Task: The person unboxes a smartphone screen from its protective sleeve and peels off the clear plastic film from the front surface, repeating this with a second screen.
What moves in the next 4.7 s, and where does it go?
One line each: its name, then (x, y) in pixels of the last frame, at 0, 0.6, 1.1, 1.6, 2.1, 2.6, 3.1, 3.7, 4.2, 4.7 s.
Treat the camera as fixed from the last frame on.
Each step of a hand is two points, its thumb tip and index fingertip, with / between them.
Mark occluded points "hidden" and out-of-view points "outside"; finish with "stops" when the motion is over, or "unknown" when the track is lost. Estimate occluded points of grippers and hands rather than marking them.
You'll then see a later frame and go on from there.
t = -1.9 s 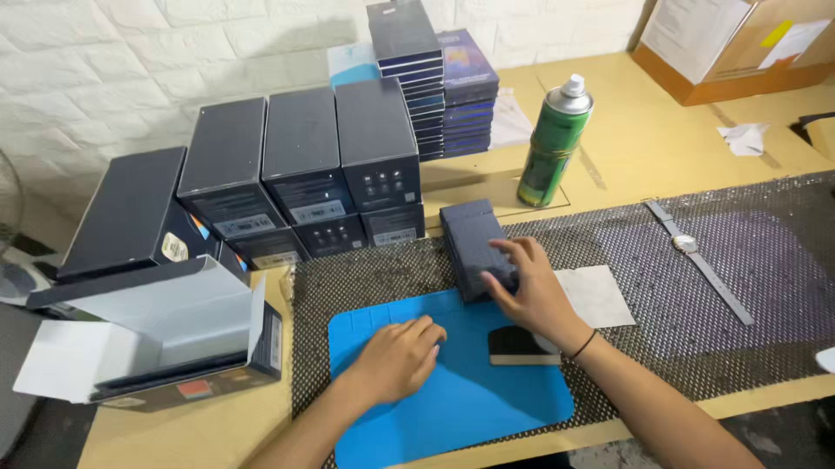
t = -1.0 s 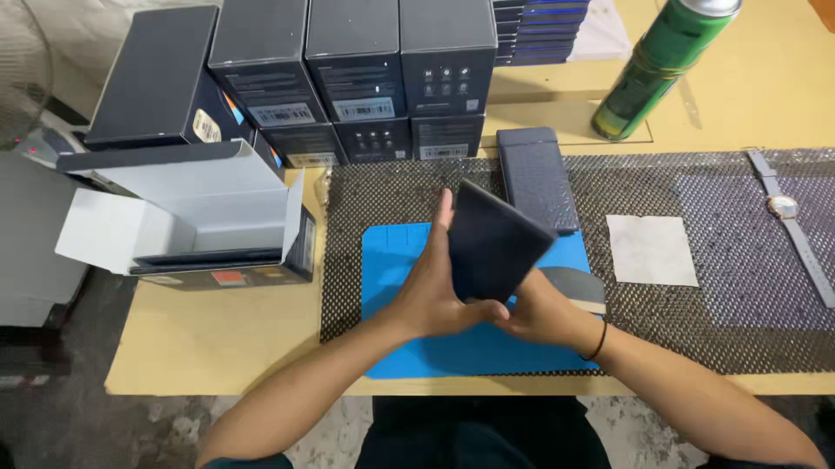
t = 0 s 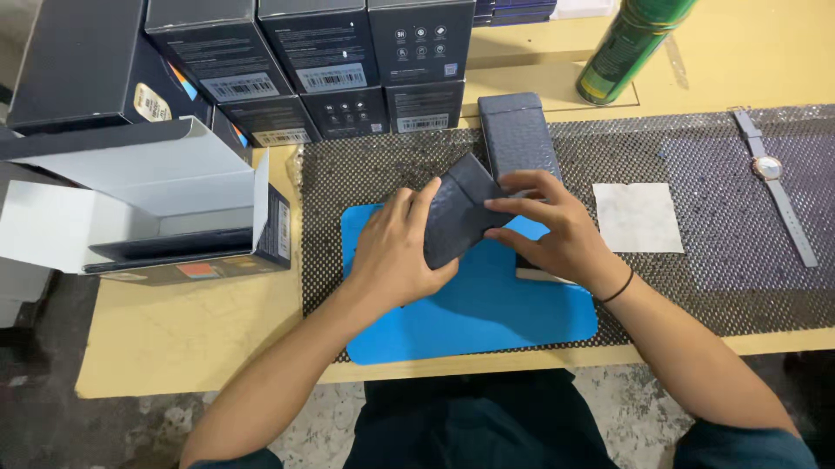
dark padded protective sleeve: (449, 221) (452, 230) (451, 224) (451, 242) (455, 240) (462, 241) (461, 240) (466, 243) (460, 241) (453, 231)
left hand: (450, 257)/(435, 181) (456, 265)/(443, 189) (456, 257)/(438, 182) (453, 278)/(454, 199) (447, 278)/(455, 200) (459, 285)/(472, 206) (458, 278)/(469, 200) (453, 259)/(481, 213) (453, 273)/(476, 203) (448, 261)/(462, 192)
right hand: (490, 228)/(487, 201) (502, 203)/(507, 208) (514, 183)/(510, 196) (495, 208)/(492, 204) (518, 182)/(501, 207) (513, 190)/(515, 205) (517, 176)/(519, 197) (508, 200)/(526, 217) (518, 182)/(525, 208) (530, 176)/(530, 208)

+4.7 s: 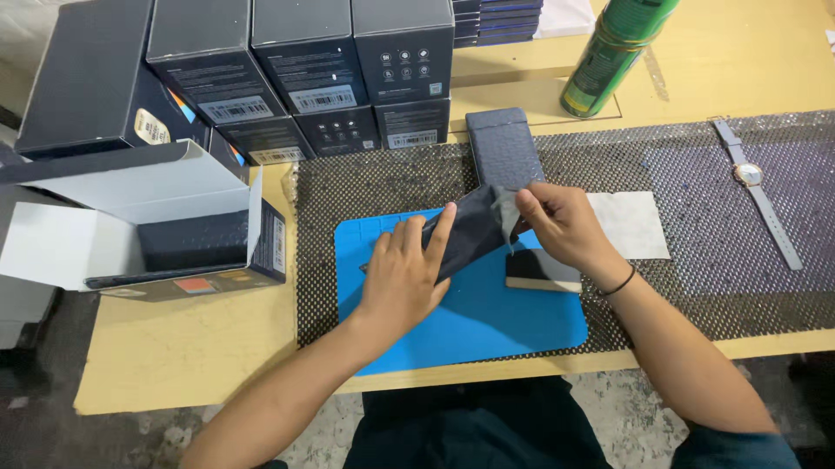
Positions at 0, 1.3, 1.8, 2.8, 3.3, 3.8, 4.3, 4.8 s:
dark padded protective sleeve: (446, 244) (446, 246) (437, 241) (441, 240) (427, 245) (423, 260) (420, 253) (419, 248)
left hand: (443, 273)/(452, 205) (414, 249)/(458, 213) (414, 248)/(445, 209) (425, 257)/(448, 208) (421, 284)/(429, 208) (411, 305)/(435, 228) (405, 297)/(434, 220) (405, 295)/(426, 210)
right hand: (518, 189)/(520, 219) (506, 205)/(497, 204) (478, 226)/(487, 210) (501, 214)/(495, 213) (499, 229)/(481, 226) (497, 247)/(488, 250) (502, 240)/(497, 247) (489, 250)/(483, 243)

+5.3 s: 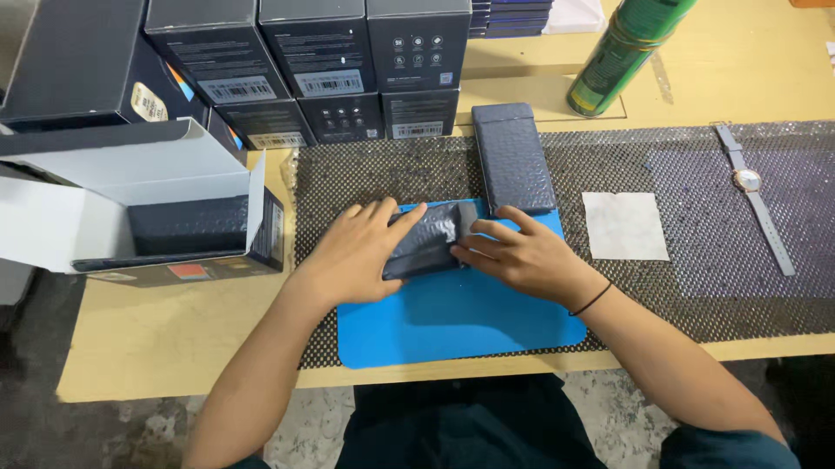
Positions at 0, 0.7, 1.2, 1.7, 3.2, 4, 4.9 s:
dark padded protective sleeve: (411, 244) (419, 246) (433, 222) (429, 208) (449, 218) (402, 200) (402, 200)
smartphone screen with orange flex cable: hidden hidden hidden hidden (518, 210) (496, 263) (460, 237)
left hand: (395, 283)/(421, 211) (397, 291)/(426, 215) (396, 280)/(422, 190) (419, 258)/(411, 160) (450, 238)/(451, 187) (484, 277)/(481, 218) (492, 261)/(446, 206)
right hand: (471, 252)/(465, 254) (491, 246)/(487, 251) (516, 215)/(507, 224) (513, 224)/(505, 217) (566, 212)/(569, 212) (504, 200)/(508, 204) (480, 243)/(482, 218)

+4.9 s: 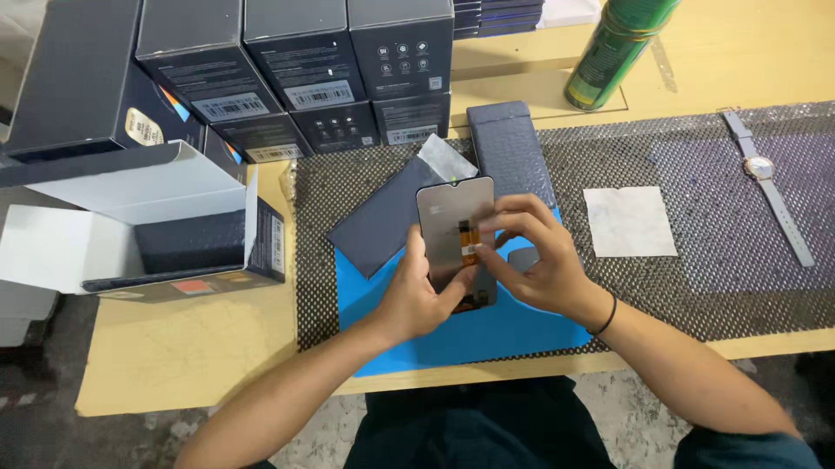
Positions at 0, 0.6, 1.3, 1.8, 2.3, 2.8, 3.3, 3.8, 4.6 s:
smartphone screen with orange flex cable: (458, 245) (460, 248) (466, 253) (464, 253) (473, 258) (465, 251) (466, 254) (463, 248) (470, 263)
left hand: (490, 270)/(443, 214) (479, 269)/(461, 231) (481, 274)/(462, 240) (481, 276)/(460, 237) (479, 288)/(466, 262) (477, 271)/(459, 235) (476, 281)/(460, 247) (471, 277)/(454, 238) (450, 271)/(429, 230)
right hand: (478, 250)/(479, 226) (475, 260)/(484, 267) (478, 276)/(497, 268) (480, 274)/(496, 266) (475, 265)/(488, 230) (478, 265)/(484, 285) (481, 275)/(480, 286) (479, 282)/(483, 288) (481, 254)/(472, 262)

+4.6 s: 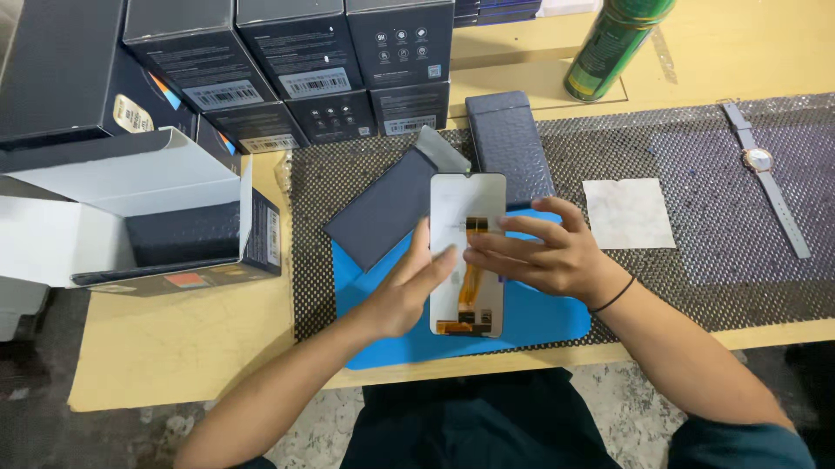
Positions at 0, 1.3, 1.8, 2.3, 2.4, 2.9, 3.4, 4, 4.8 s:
smartphone screen with orange flex cable: (467, 254) (472, 287) (470, 293) (474, 275) (477, 267) (483, 263) (487, 254) (444, 195) (488, 229)
left hand: (447, 262)/(425, 221) (468, 310)/(458, 298) (463, 337)/(481, 306) (487, 366)/(498, 336) (486, 354)/(502, 337) (511, 349)/(514, 342) (501, 345)/(506, 334) (392, 214)/(397, 208) (478, 277)/(481, 239)
right hand: (479, 244)/(469, 253) (461, 279)/(451, 273) (465, 275)/(448, 277) (500, 259)/(473, 258) (501, 256)/(482, 253) (517, 262)/(492, 256) (519, 258)/(495, 251) (511, 198)/(533, 149) (535, 175)/(540, 165)

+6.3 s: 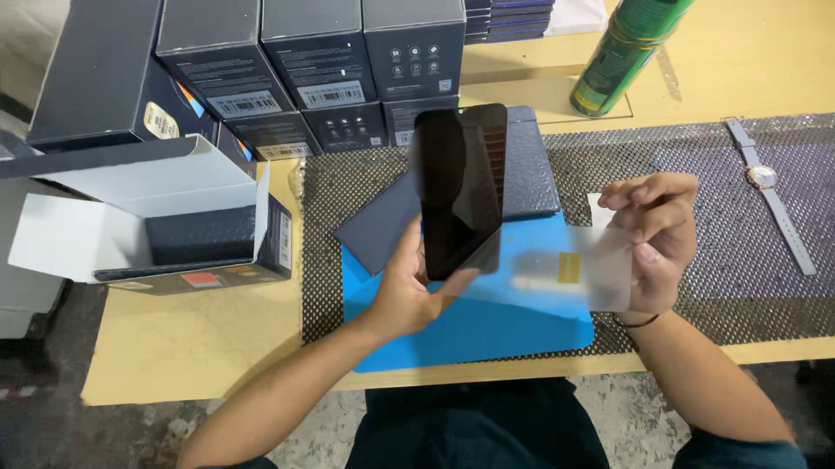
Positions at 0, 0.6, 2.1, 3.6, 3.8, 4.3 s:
clear plastic film with yellow sticker: (548, 268) (549, 272) (462, 301) (448, 332) stops
right hand: (642, 242)/(637, 240) (641, 244)/(636, 244) (469, 365)/(464, 363) (446, 411)/(447, 415) (452, 408)/(448, 415) (453, 413)/(453, 416)

